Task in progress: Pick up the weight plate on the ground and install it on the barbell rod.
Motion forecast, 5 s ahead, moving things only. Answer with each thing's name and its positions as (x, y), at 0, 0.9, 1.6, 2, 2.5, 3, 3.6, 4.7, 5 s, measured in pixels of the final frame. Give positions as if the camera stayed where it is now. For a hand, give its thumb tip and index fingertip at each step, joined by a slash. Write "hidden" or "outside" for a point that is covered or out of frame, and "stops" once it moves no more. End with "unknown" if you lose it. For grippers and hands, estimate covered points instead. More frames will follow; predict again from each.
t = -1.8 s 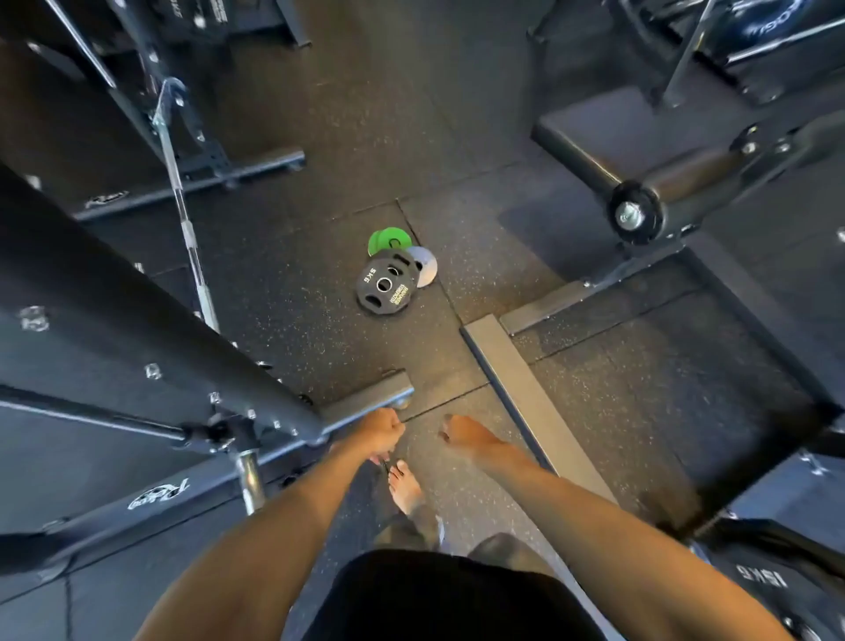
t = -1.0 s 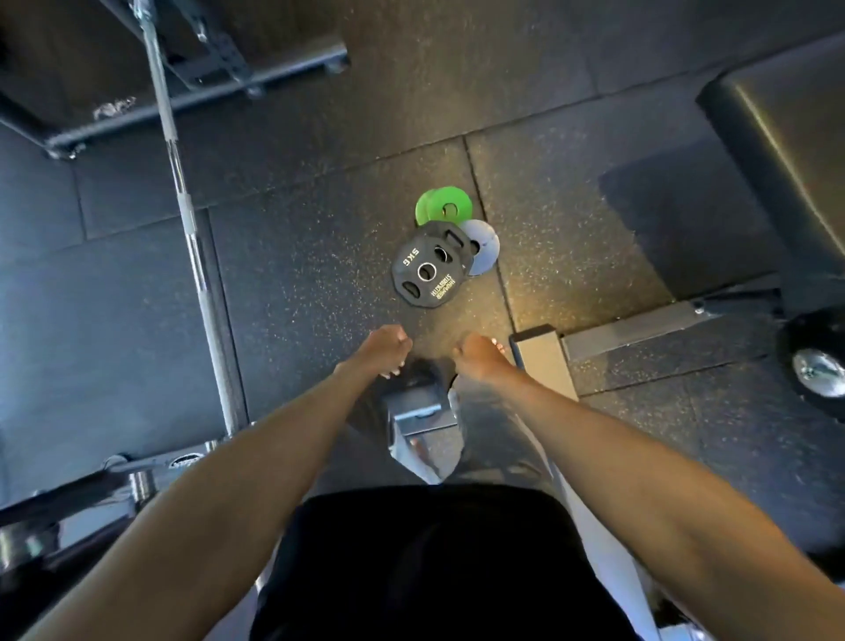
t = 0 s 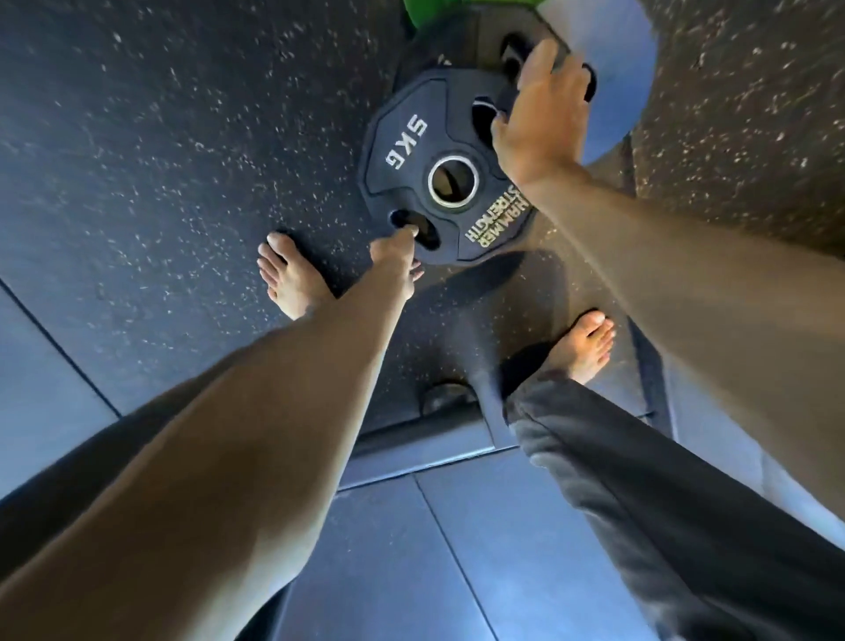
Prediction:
black 5 kg weight plate: (452, 172) (518, 284) hidden hidden hidden hidden hidden hidden hidden
left hand: (391, 233)/(362, 247) (350, 313)/(306, 289) unknown
right hand: (499, 119)/(540, 65) outside unknown

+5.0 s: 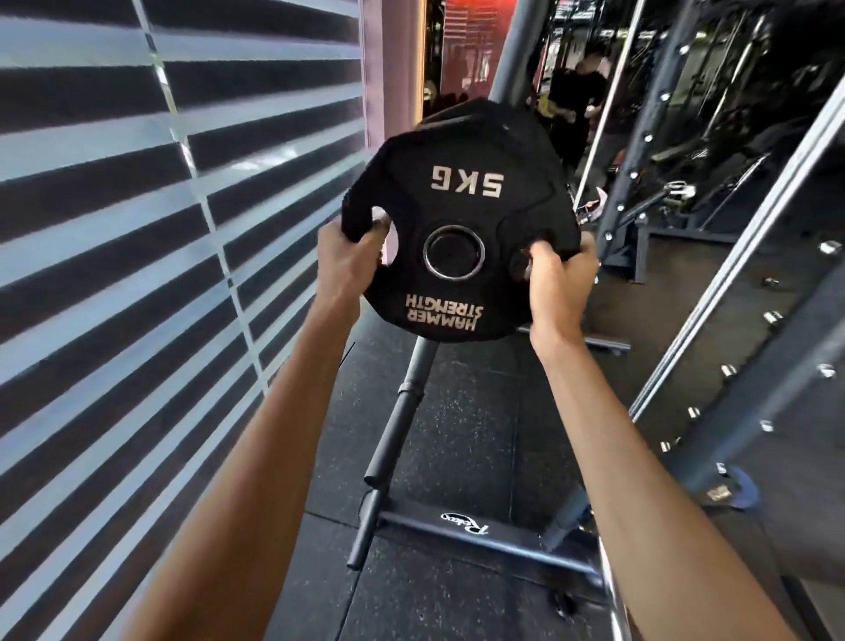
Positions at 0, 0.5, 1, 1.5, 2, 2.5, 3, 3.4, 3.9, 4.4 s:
black 5 kg weight plate: (454, 244) (465, 217) (466, 215) (443, 217) hidden hidden hidden hidden hidden hidden
left hand: (382, 222)/(381, 233) (407, 192)/(410, 194) (409, 207)/(389, 224) (515, 441)/(513, 449) outside outside outside (843, 452)/outside (802, 433)/(807, 444) (735, 451)/(733, 464)
right hand: (533, 248)/(549, 245) (527, 237)/(530, 232) (509, 267)/(525, 271) (589, 486)/(593, 505) outside outside outside outside (842, 442)/(840, 446) (773, 448)/(780, 452)

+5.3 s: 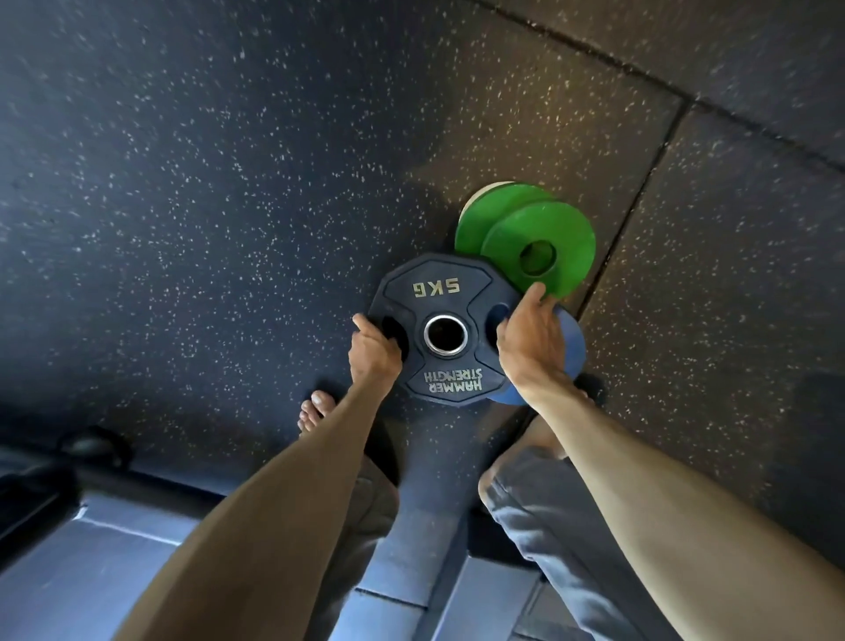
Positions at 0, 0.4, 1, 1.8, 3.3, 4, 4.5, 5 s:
black 5 kg weight plate: (445, 332) (436, 352) hidden hidden hidden hidden hidden hidden
left hand: (388, 339)/(367, 330) (338, 352)/(308, 338) unknown
right hand: (511, 324)/(528, 302) (544, 337)/(579, 312) unknown

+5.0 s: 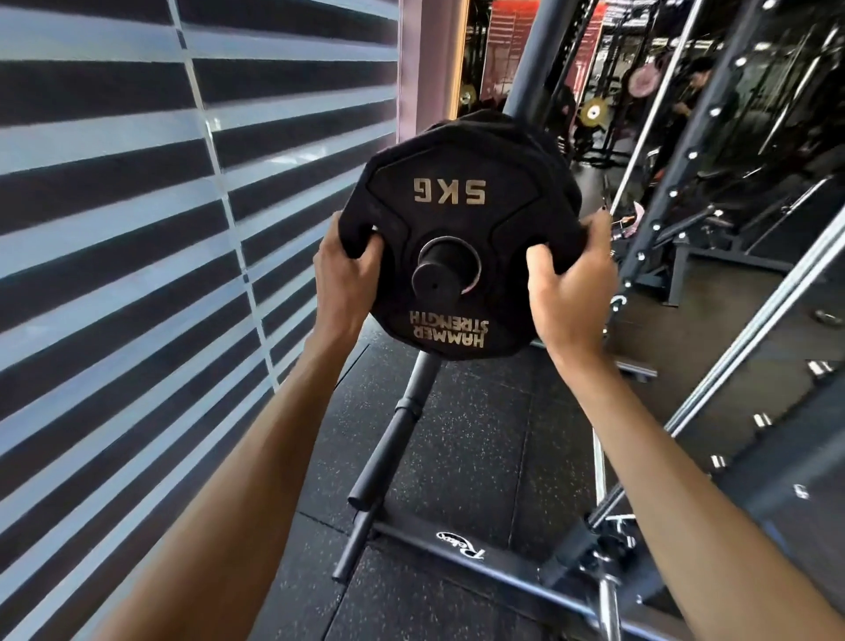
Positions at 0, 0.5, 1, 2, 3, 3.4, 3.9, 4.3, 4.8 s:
left hand: (375, 236)/(375, 232) (366, 300)/(365, 310) (585, 617)/(598, 634) outside outside (843, 486)/(815, 483) (812, 460)/(809, 469) (767, 507)/(767, 513) (738, 517)/(732, 524)
right hand: (540, 248)/(562, 242) (534, 326)/(555, 314) outside outside outside outside (839, 477)/(838, 479) (784, 514)/(782, 521) (737, 531)/(756, 531)

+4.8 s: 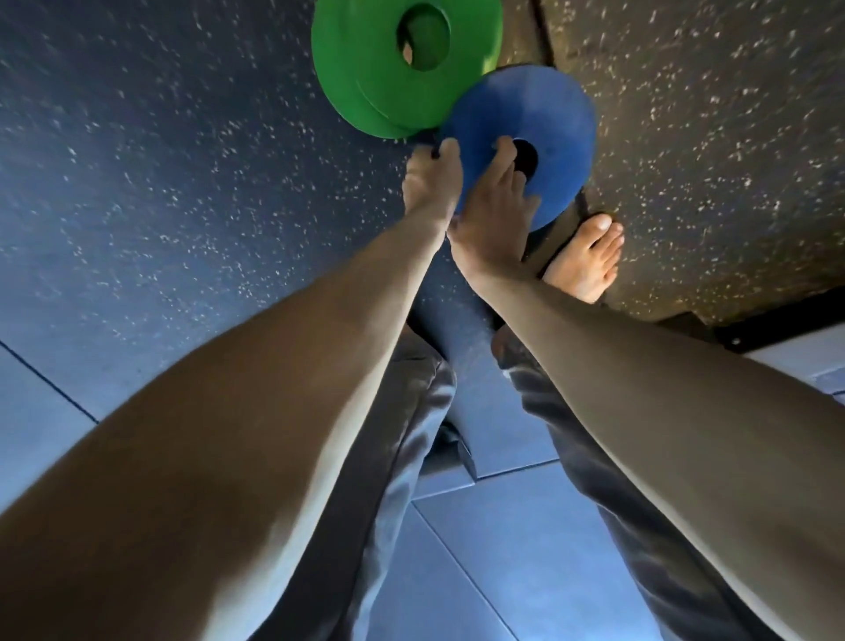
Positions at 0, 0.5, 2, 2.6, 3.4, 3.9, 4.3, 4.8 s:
small blue weight plate: (519, 148) (536, 170) (534, 268) hidden hidden outside outside outside
small green weight plate: (422, 36) (422, 36) (381, 13) hidden outside outside outside outside
left hand: (443, 149)/(444, 161) (529, 175)/(513, 197) (464, 103)/outside unknown
right hand: (448, 208)/(503, 146) (535, 203)/(564, 164) (567, 242)/(572, 241) unknown

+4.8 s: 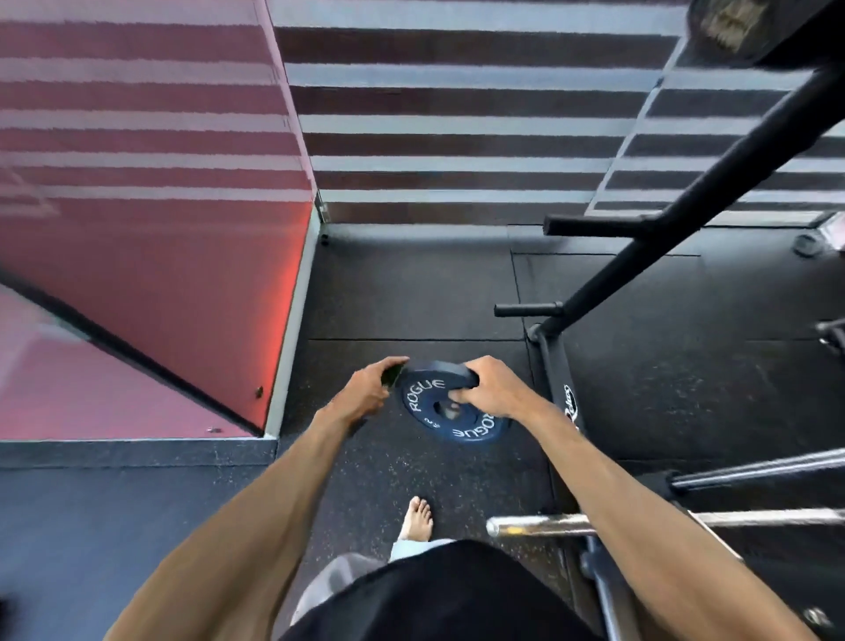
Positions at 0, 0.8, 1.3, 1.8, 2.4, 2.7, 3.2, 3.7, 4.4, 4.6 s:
small blue weight plate: (450, 403) (482, 239) (523, 221) (542, 221) (594, 203) (634, 209) (635, 195) stops
small green weight plate: (392, 377) (419, 238) (474, 210) (498, 210) (528, 208) (523, 200) (528, 200) (548, 206) (600, 221) (613, 224)
left hand: (381, 388)/(405, 360) (457, 237)/(469, 234) (499, 218)/(516, 218) (521, 217)/(539, 221) (540, 204)/(568, 206) (539, 207)/(536, 205) (552, 194)/(552, 210) (570, 205)/(564, 191) (605, 202)/(615, 204) (624, 199)/(622, 205)
right hand: (452, 398)/(455, 394) (493, 211)/(504, 212) (539, 202)/(548, 200) (558, 204)/(565, 208) (599, 210)/(612, 214) (644, 214)/(660, 220) (585, 210)/(580, 216) (559, 203)/(560, 241) (593, 229)/(604, 245) (608, 234)/(619, 248)

